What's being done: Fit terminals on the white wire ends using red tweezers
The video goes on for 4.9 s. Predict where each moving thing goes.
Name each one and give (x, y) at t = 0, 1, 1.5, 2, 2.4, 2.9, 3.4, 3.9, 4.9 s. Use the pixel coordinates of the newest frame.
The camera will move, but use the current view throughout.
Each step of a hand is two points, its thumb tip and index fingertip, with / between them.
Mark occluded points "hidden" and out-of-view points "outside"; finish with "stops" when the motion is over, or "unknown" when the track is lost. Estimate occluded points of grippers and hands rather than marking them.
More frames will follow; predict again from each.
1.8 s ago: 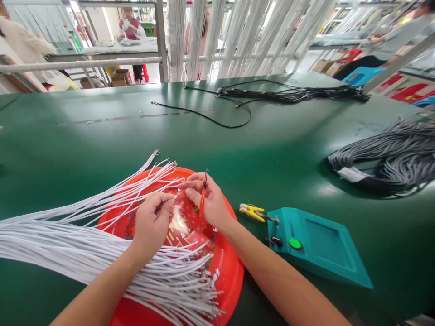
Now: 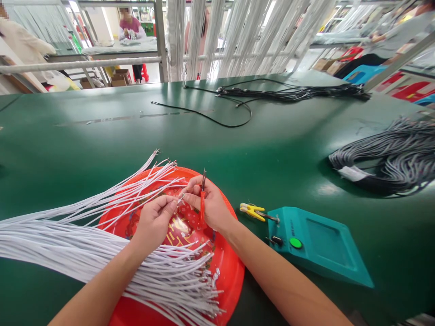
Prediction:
red-handled tweezers (snips): (203, 196) (204, 194) (198, 201) (198, 202) (197, 206) (198, 199) (193, 209) (187, 214) (191, 205)
left hand: (178, 202)/(179, 209) (176, 202)/(177, 203) (173, 201)/(174, 201) (176, 200)/(174, 201) (178, 199)/(176, 203) (178, 201)/(178, 205) (175, 198)/(174, 198) (176, 203)/(177, 203) (174, 197)/(173, 199)
right hand: (184, 196)/(190, 190) (185, 189)/(190, 185) (182, 198)/(186, 191) (183, 197)/(187, 189) (183, 196)/(185, 193) (187, 192)/(190, 190) (182, 205)/(183, 201) (181, 210)/(183, 211) (179, 203)/(180, 199)

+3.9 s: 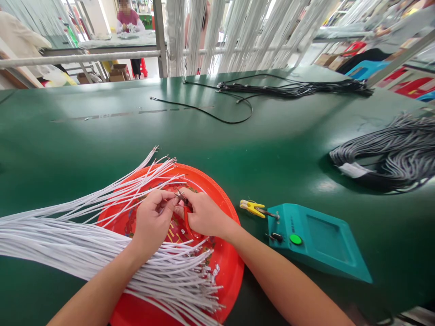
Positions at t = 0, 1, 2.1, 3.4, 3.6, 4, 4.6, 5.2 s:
red-handled tweezers (snips): (186, 211) (191, 202) (185, 211) (191, 207) (196, 205) (196, 201) (192, 207) (186, 198)
right hand: (181, 207)/(183, 208) (178, 200)/(179, 196) (182, 207)/(183, 207) (186, 199)/(183, 196) (184, 210)/(177, 212) (184, 191)/(187, 188) (186, 208)/(178, 203) (189, 200)/(184, 194)

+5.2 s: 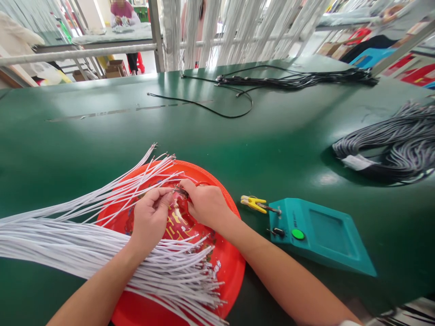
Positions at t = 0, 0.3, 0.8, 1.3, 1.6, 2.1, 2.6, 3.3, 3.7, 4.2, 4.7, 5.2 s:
red-handled tweezers (snips): (186, 195) (185, 197) (185, 197) (202, 189) (199, 191) (196, 195) (194, 198) (200, 193) (203, 190) (195, 203) (186, 198) (184, 196)
right hand: (189, 197)/(183, 191) (189, 197)/(183, 192) (187, 196)/(181, 191) (184, 185)/(186, 179) (179, 193)/(183, 177) (177, 190)/(181, 172) (179, 191)/(183, 178) (183, 187)/(189, 181) (187, 181)/(193, 177) (184, 213)/(166, 201) (188, 199)/(181, 189) (188, 196)/(182, 190)

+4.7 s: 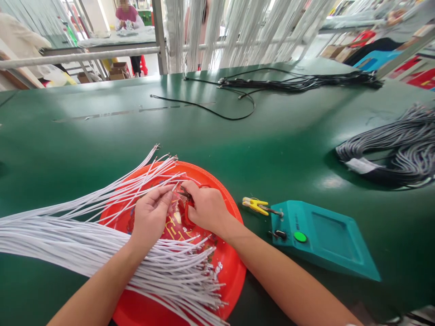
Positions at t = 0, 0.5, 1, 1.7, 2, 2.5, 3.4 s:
red-handled tweezers (snips): (188, 199) (186, 197) (186, 196) (194, 200) (198, 196) (204, 190) (212, 178)
white wire: (171, 190) (173, 193) (172, 193) (174, 195) (173, 194) (172, 190) (159, 153)
left hand: (174, 193)/(174, 188) (175, 195)/(176, 194) (175, 195)/(175, 192) (179, 197)/(179, 195) (171, 196)/(173, 193) (170, 192)/(170, 190) (153, 164)/(159, 159)
right hand: (190, 200)/(183, 189) (190, 197)/(184, 191) (190, 196)/(183, 189) (192, 200)/(180, 195) (184, 193)/(186, 185) (185, 188)/(189, 178) (203, 173)/(205, 165)

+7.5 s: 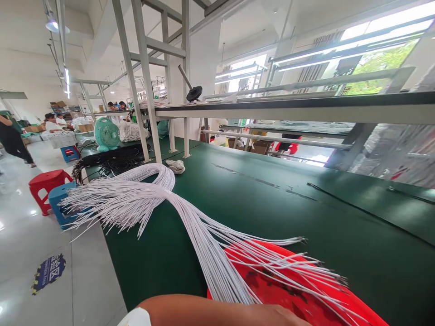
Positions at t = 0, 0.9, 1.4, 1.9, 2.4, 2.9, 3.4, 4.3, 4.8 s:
white wire: hidden hidden outside (349, 315) (341, 319) (342, 320) (340, 319) outside outside

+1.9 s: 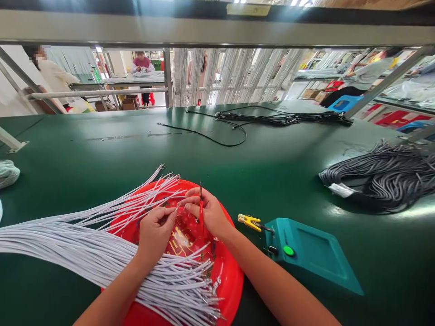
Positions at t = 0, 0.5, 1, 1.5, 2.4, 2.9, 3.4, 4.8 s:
red-handled tweezers (snips): (201, 206) (195, 212) (197, 210) (192, 218) (195, 214) (195, 213) (202, 208) (196, 215)
white wire: (175, 209) (174, 214) (175, 214) (174, 214) (178, 217) (185, 222) (183, 218) (174, 216)
left hand: (176, 212)/(178, 212) (176, 215)/(178, 217) (176, 215)/(178, 218) (176, 216)/(177, 217) (176, 218)/(180, 218) (181, 223)/(187, 222) (179, 219)/(183, 219) (172, 216)/(177, 220)
right hand: (185, 204)/(189, 197) (180, 208)/(185, 203) (181, 207)/(186, 201) (184, 210)/(184, 209) (191, 216)/(185, 214) (196, 218)/(190, 217) (189, 201)/(194, 198) (178, 215)/(181, 205)

